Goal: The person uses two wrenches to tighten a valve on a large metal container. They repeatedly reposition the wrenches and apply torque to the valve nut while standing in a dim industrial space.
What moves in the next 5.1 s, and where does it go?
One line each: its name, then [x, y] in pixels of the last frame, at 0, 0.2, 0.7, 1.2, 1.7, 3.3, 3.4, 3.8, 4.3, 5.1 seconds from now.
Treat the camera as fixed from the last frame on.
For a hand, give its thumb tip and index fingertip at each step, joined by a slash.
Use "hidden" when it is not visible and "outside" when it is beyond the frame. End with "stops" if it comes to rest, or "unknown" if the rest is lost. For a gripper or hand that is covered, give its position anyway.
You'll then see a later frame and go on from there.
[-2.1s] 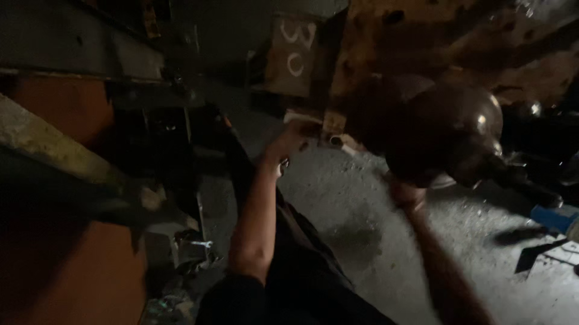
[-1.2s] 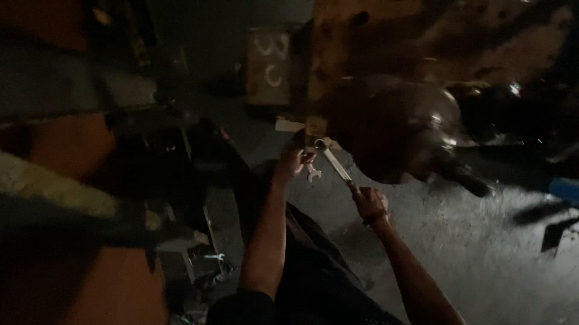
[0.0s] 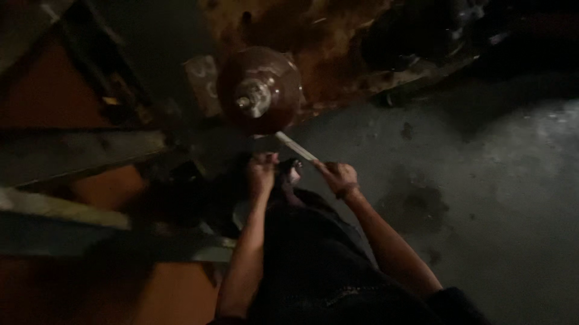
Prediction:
long ring wrench: [309, 157] [332, 169] [384, 178] [389, 152] [387, 169] [322, 167] [330, 155] [310, 166] [310, 151] [317, 145]
short open-end wrench: [295, 154] [300, 154] [302, 164] [305, 173] [306, 149] [296, 151] [296, 150] [292, 154] [294, 150] [300, 148]
left hand: [274, 151]/[275, 156] [296, 150]/[298, 145] [317, 50]/[310, 40] [295, 140]/[294, 131] [291, 125]/[288, 116] [283, 118]/[286, 118] [281, 119]/[284, 118] [277, 121]/[278, 120] [281, 116]/[280, 115] [282, 116]/[284, 112]
right hand: [324, 171]/[316, 161] [345, 183]/[337, 173] [396, 188]/[398, 200] [393, 154]/[402, 167] [394, 177]/[397, 175] [334, 165]/[340, 155] [336, 155]/[343, 150] [313, 171]/[327, 169] [316, 141]/[317, 137] [321, 136]/[323, 129]

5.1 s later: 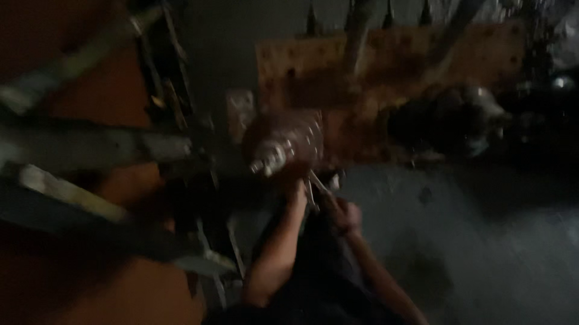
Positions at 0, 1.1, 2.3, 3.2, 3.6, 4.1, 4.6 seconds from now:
long ring wrench: [327, 195] [311, 199] [360, 167] [354, 175] [357, 168] [357, 159] [357, 155]
short open-end wrench: [310, 194] hidden hidden hidden [319, 186] [317, 190] [321, 177]
left hand: [300, 160]/[304, 156] [297, 164]/[301, 166] [304, 173]/[309, 175] [303, 164]/[305, 156] [302, 171]/[302, 157] [291, 153]/[295, 145] [300, 152]/[307, 152]
right hand: [333, 188]/[336, 181] [309, 211]/[310, 189] [342, 162]/[347, 159] [337, 171]/[345, 160] [339, 155]/[352, 158] [337, 156]/[349, 149] [337, 157]/[343, 148]

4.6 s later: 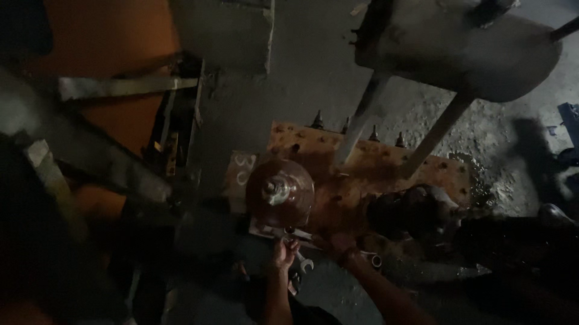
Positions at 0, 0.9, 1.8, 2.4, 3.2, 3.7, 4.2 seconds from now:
left hand: [283, 223]/[289, 225] [283, 225]/[287, 224] [279, 227]/[285, 228] [281, 233]/[287, 229] [279, 230]/[284, 236] [283, 238]/[286, 240] [282, 239]/[283, 241]
right hand: [313, 241]/[319, 235] [316, 240]/[324, 245] [312, 246]/[326, 246] [313, 243]/[325, 240] [312, 246]/[328, 249] [314, 244]/[324, 242] [313, 248]/[324, 242]

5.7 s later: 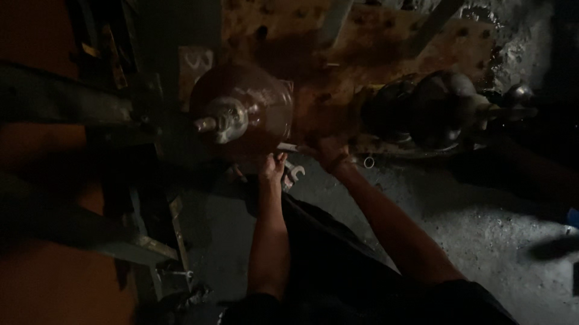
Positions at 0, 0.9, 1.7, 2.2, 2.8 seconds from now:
left hand: [262, 142]/[267, 142] [264, 141]/[270, 147] [270, 131]/[276, 141] [272, 133]/[279, 134] [270, 134]/[275, 144]
right hand: [295, 145]/[316, 151] [304, 144]/[318, 142] [309, 142]/[319, 136] [312, 143]/[326, 142] [306, 147]/[312, 139]

